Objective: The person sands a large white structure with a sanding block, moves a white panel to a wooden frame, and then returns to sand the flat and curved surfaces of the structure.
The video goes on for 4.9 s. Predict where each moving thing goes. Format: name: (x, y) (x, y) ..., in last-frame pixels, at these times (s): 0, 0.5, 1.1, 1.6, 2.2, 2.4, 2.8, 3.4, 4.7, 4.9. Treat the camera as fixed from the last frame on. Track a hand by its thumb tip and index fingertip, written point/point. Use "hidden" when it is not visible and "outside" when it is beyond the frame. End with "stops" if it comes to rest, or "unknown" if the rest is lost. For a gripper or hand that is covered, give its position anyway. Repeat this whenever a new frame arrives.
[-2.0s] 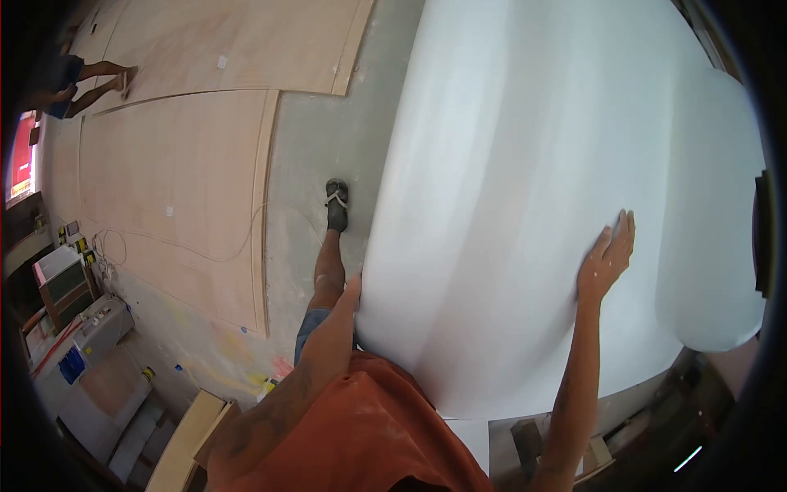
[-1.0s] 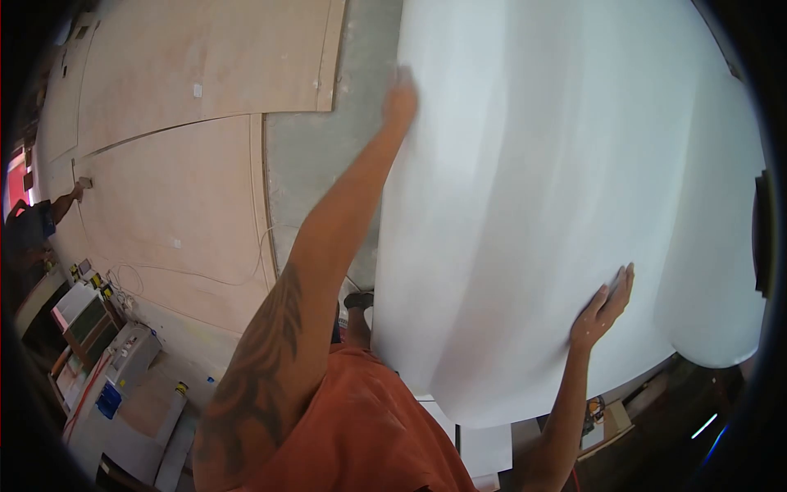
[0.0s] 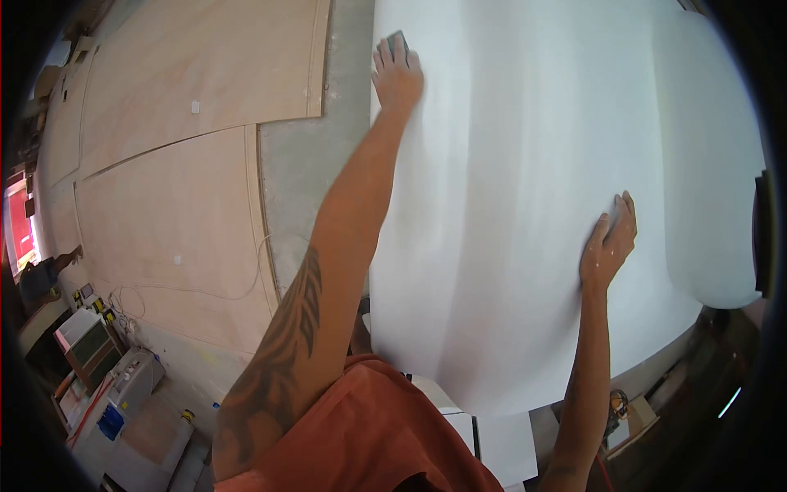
dark gray sanding block: (396, 48) (415, 321) (451, 71) (447, 96) (494, 287) (543, 0) (561, 216) (594, 174) (627, 167) (616, 147)
left hand: (414, 58)/(400, 38) (428, 327)/(424, 302) (465, 96)/(458, 66) (468, 115)/(455, 85) (511, 309)/(510, 274) (570, 19)/outside (551, 245)/(575, 223) (580, 197)/(601, 174) (607, 193)/(632, 175) (596, 163)/(619, 151)
right hand: (608, 218)/(620, 196) (608, 219)/(619, 199) (608, 219)/(621, 198) (608, 218)/(622, 198) (610, 221)/(623, 200) (609, 219)/(623, 199) (628, 216)/(632, 202) (635, 223)/(644, 212) (643, 246)/(650, 237) (643, 246)/(649, 237)

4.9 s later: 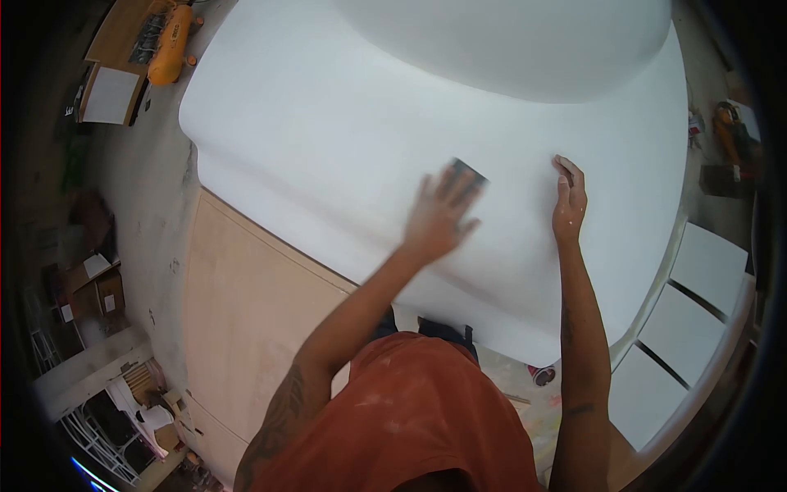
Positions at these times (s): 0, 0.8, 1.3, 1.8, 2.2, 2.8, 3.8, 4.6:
dark gray sanding block: (465, 180) (333, 110) (507, 175) (312, 58) (454, 175) outside hidden outside
left hand: (469, 214)/(469, 177) (364, 129)/(352, 102) (506, 204)/(515, 174) (346, 69)/(333, 52) (453, 195)/(460, 175) outside unknown
right hand: (564, 177)/(561, 158) (554, 164)/(553, 149) (562, 172)/(558, 156) (558, 172)/(555, 159) (562, 173)/(558, 160) (560, 177)/(554, 163) (563, 174)/(556, 158) (564, 165)/(566, 150)

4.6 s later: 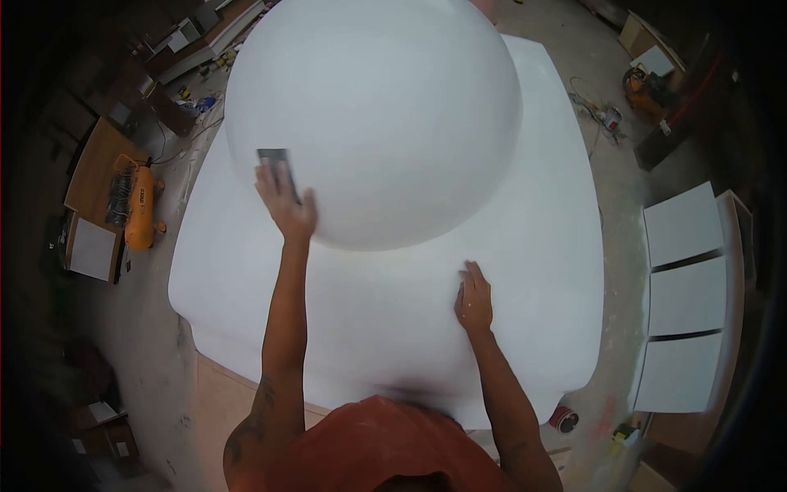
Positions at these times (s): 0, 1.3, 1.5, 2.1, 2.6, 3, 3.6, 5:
dark gray sanding block: (277, 171) (451, 216) (365, 208) (340, 196) (334, 190) (229, 122) (273, 153) (364, 52)
left hand: (312, 185)/(286, 164) (445, 244)/(456, 225) (374, 223)/(357, 201) (371, 200)/(331, 181) (371, 199)/(340, 178) (246, 121)/(229, 114) (306, 170)/(281, 150) (391, 91)/(382, 52)
right hand: (465, 284)/(463, 273) (466, 286)/(464, 277) (468, 282)/(466, 273) (462, 281)/(464, 271) (460, 282)/(463, 271) (461, 282)/(464, 271) (467, 280)/(470, 268) (476, 280)/(479, 270)

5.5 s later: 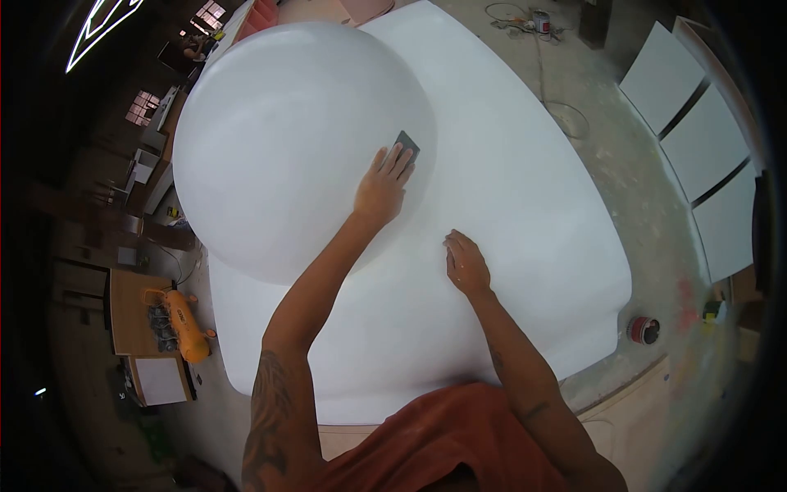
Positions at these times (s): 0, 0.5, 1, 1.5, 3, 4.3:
dark gray sanding block: (403, 150) (342, 230) (299, 290) (296, 338) (337, 320) (349, 343)
left hand: (401, 187)/(408, 159) (201, 232)/(204, 221) (302, 289)/(291, 288) (319, 357)/(306, 341) (359, 344)/(345, 323) (362, 360)/(349, 343)
right hand: (451, 251)/(447, 242) (448, 250)/(446, 245) (443, 251)/(441, 245) (444, 253)/(441, 247) (372, 288)/(377, 267) (390, 372)/(379, 350)

